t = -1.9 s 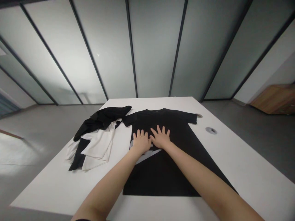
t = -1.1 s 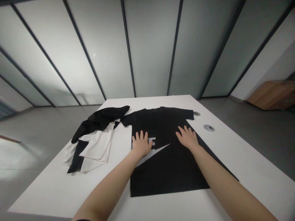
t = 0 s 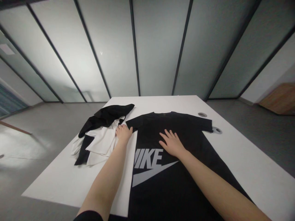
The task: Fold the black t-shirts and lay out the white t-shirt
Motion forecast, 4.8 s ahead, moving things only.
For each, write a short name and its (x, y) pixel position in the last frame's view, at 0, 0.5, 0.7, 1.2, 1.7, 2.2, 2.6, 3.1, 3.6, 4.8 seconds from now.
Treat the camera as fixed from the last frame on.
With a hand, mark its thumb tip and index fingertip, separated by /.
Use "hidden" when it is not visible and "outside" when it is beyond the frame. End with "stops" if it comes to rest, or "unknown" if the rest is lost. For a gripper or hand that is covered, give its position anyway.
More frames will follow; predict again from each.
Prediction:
black Nike t-shirt: (171, 158) (171, 163) (172, 163) (172, 163) (173, 162) (172, 163) (172, 163) (184, 178) (183, 179) (178, 172)

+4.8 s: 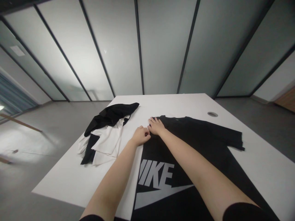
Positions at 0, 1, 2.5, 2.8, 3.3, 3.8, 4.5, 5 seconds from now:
black Nike t-shirt: (187, 176) (186, 176) (168, 157) (168, 160) (169, 161) (164, 143) (167, 145) (165, 138)
left hand: (149, 135)/(148, 138) (156, 134)/(159, 127) (156, 136)/(149, 129) (156, 138)/(149, 131) (158, 138)/(150, 130) (153, 125)/(149, 122) (149, 133)/(142, 128) (146, 129)/(143, 125)
right hand: (148, 126)/(148, 120) (161, 132)/(159, 129) (173, 130)/(168, 127) (194, 129)/(189, 127) (172, 144)/(175, 136) (167, 131)/(170, 124) (180, 132)/(182, 127) (172, 132)/(176, 126)

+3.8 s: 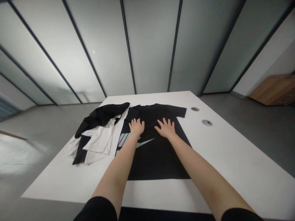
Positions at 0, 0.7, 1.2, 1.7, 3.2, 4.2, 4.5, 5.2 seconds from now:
black Nike t-shirt: (153, 138) (156, 139) (154, 133) (156, 139) (154, 149) stops
left hand: (142, 122)/(139, 119) (139, 130)/(133, 126) (137, 126)/(133, 123) (146, 133)/(143, 123) (160, 145)/(159, 136) stops
right hand: (155, 126)/(158, 120) (166, 126)/(168, 121) (160, 127)/(164, 121) (170, 133)/(173, 126) (192, 126)/(199, 126) unknown

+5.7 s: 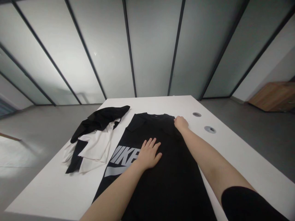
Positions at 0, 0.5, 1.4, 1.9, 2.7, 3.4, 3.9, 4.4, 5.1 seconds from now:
black Nike t-shirt: (153, 157) (152, 157) (153, 157) (153, 157) (153, 156) (153, 157) (152, 149) (151, 140) (152, 140)
right hand: (175, 120)/(176, 120) (169, 120)/(170, 120) (164, 126)/(170, 121) (166, 128)/(172, 123) (161, 130)/(167, 124) (158, 132)/(162, 125) (157, 127)/(158, 121) (159, 128)/(160, 123) (165, 128)/(164, 126)

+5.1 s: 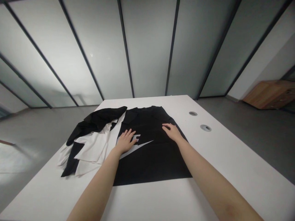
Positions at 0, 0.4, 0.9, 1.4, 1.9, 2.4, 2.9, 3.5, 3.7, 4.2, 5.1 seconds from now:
black Nike t-shirt: (149, 140) (153, 144) (149, 130) (152, 137) (150, 133) (150, 130) (150, 130) (150, 133) stops
left hand: (137, 139)/(135, 131) (141, 148)/(136, 142) (140, 140)/(139, 133) (143, 141)/(139, 140) (138, 139)/(138, 133) (144, 142)/(144, 136) (137, 138)/(134, 134) (140, 141)/(137, 134) (137, 139)/(135, 132) (133, 137)/(126, 132) (128, 136)/(123, 132)
right hand: (163, 127)/(161, 125) (162, 150)/(160, 141) (159, 137)/(158, 132) (169, 139)/(169, 142) (158, 146)/(157, 138) (158, 143)/(156, 136) (166, 139)/(165, 134) (156, 150)/(153, 144) (156, 149)/(153, 141) (169, 138)/(172, 131) (172, 138)/(173, 132)

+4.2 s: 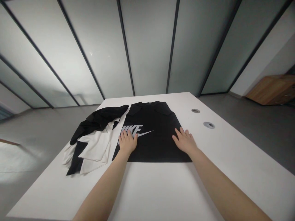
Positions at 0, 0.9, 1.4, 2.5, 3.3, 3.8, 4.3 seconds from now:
black Nike t-shirt: (150, 130) (150, 130) (150, 131) (152, 131) (159, 151) (159, 152) (157, 152)
left hand: (136, 135)/(128, 131) (130, 134)/(125, 131) (121, 133)/(119, 135) (137, 135)/(135, 131) (153, 145)/(146, 142) (174, 131)/(169, 129) (169, 125)/(167, 122)
right hand: (172, 136)/(174, 129) (175, 136)/(175, 130) (182, 134)/(182, 134) (170, 138)/(169, 131) (176, 141)/(180, 146) (187, 137)/(190, 133) (176, 136)/(174, 134)

